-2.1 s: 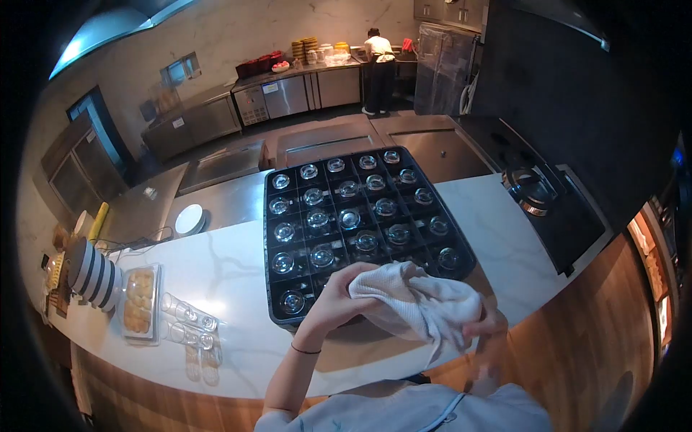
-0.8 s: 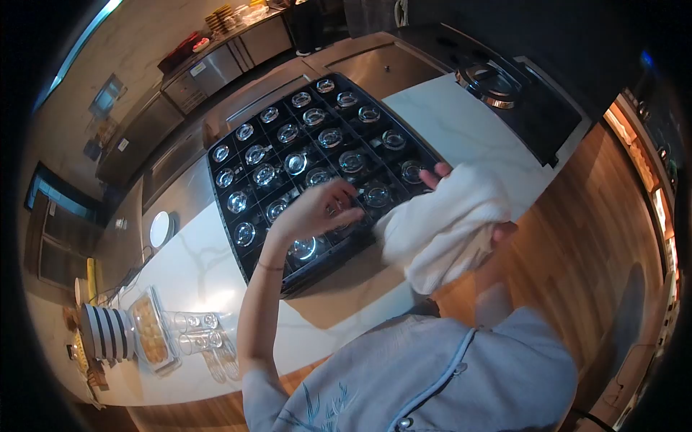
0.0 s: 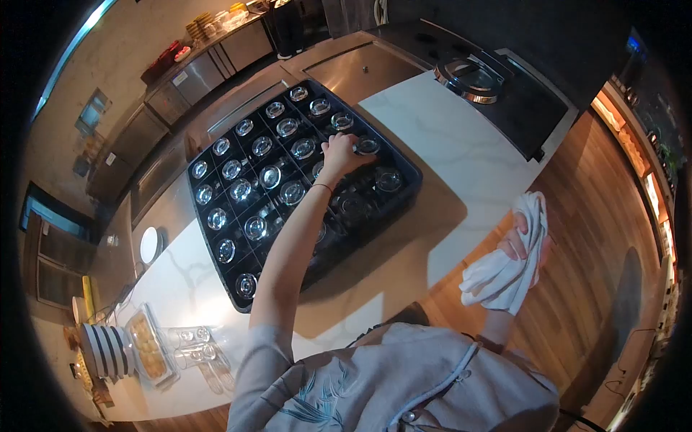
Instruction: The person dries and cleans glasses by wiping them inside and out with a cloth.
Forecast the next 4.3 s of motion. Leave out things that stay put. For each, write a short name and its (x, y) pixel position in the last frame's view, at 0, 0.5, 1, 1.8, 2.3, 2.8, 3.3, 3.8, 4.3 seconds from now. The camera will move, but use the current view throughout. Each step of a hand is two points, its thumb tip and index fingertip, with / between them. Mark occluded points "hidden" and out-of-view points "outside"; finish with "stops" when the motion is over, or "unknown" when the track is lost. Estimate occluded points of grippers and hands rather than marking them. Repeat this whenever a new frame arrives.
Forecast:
white cloth: (510, 259) (505, 255) (472, 247) (300, 245) (351, 247) (290, 288) (308, 259) (312, 258) (292, 263)
tall clear drinking glass: (367, 147) (325, 99) (318, 87) (312, 306) (314, 306) (258, 279) (319, 322) (310, 308) (284, 286)
left hand: (371, 161)/(356, 143) (349, 103)/(319, 90) (341, 91)/(347, 84) (318, 272)/(317, 243) (305, 282)/(311, 266) (223, 289)/(261, 265) (256, 279)/(315, 256) (283, 264)/(304, 262) (278, 272)/(269, 259)
right hand: (549, 238)/(538, 204) (538, 227)/(522, 201) (494, 199)/(465, 193) (297, 238)/(298, 225) (314, 247)/(313, 236) (295, 315)/(277, 275) (301, 247)/(287, 247) (303, 266)/(299, 244) (300, 282)/(295, 246)

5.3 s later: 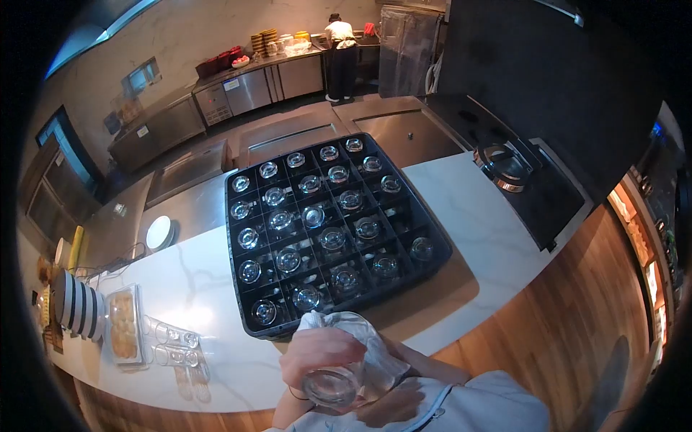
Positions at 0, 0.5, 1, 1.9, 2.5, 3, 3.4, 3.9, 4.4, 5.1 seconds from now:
white cloth: (373, 354) (350, 314) (375, 313) (330, 326) (360, 330) (355, 347) (349, 360) (326, 339) (351, 361) (342, 358)
tall clear drinking glass: (337, 362) (288, 330) (293, 316) (280, 321) (336, 333) (329, 347) (328, 354) (300, 337) (314, 357) (325, 354)
left hand: (365, 401)/(345, 356) (245, 349)/(240, 312) (244, 332)/(251, 292) (242, 322)/(240, 295) (323, 341)/(289, 303) (295, 353)/(282, 311) (292, 354)/(276, 310) (256, 335)/(254, 305) (295, 366)/(270, 316) (274, 357)/(265, 311)
right hand: (339, 352)/(317, 352) (344, 336)/(365, 299) (372, 329)/(372, 297) (358, 339)/(334, 321) (381, 333)/(387, 315) (373, 341)/(371, 286) (365, 353)/(338, 352) (354, 351)/(358, 338) (371, 327)/(340, 346) (395, 329)/(354, 341)

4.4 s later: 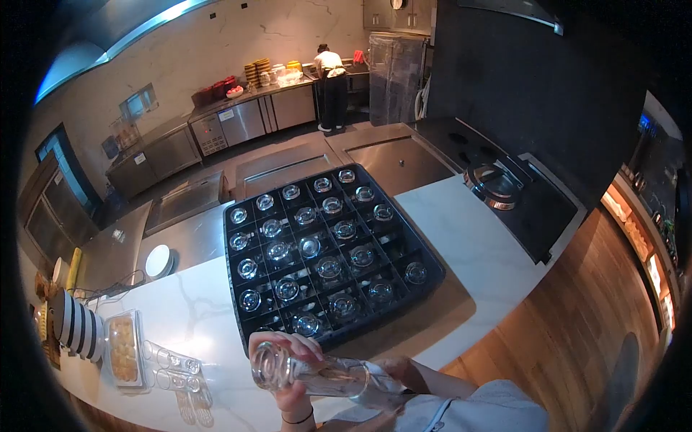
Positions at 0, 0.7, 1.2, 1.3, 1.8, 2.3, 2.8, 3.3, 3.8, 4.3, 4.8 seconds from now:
white cloth: (351, 382) (341, 377) (306, 360) (305, 366) (337, 375) (326, 372) (316, 352) (315, 342) (309, 328) (327, 332) (421, 287)
tall clear drinking glass: (314, 374) (327, 371) (296, 360) (294, 363) (265, 382) (276, 375) (293, 353) (280, 342) (291, 330) (285, 327) (293, 327)
left hand: (296, 381)/(271, 338) (276, 374)/(267, 333) (256, 365)/(246, 336) (250, 368)/(243, 334) (283, 389)/(262, 344) (259, 378)/(249, 338) (278, 359)/(259, 326) (248, 339)/(253, 292) (258, 315)/(266, 287) (255, 309)/(262, 288) (262, 310)/(265, 288)
right hand: (369, 349)/(340, 368) (391, 348)/(352, 361) (338, 373)/(336, 355) (340, 385)/(332, 361) (341, 368)/(329, 373) (357, 339)/(331, 355) (340, 359)/(336, 348) (347, 341)/(324, 362) (341, 346)/(345, 345) (367, 346)/(372, 330) (412, 303)/(419, 273)

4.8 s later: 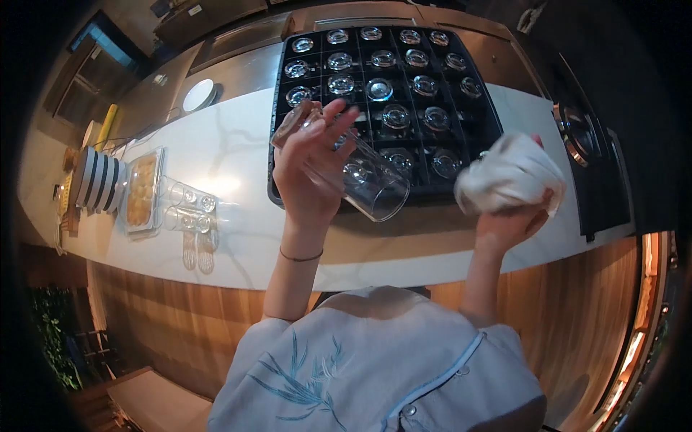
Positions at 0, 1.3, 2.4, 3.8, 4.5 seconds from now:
white cloth: (510, 178) (400, 186) (513, 286) (482, 227) (515, 257)
tall clear drinking glass: (344, 162) (323, 192) (500, 96) (489, 128) (489, 128)
left hand: (308, 129)/(321, 101) (271, 237)/(260, 152) (518, 117)/(514, 88) (475, 218)/(499, 183) (439, 134)/(429, 100)
right hand: (494, 192)/(512, 162) (402, 196)/(383, 166) (532, 272)/(502, 271) (510, 246)/(492, 200) (530, 265)/(527, 225)

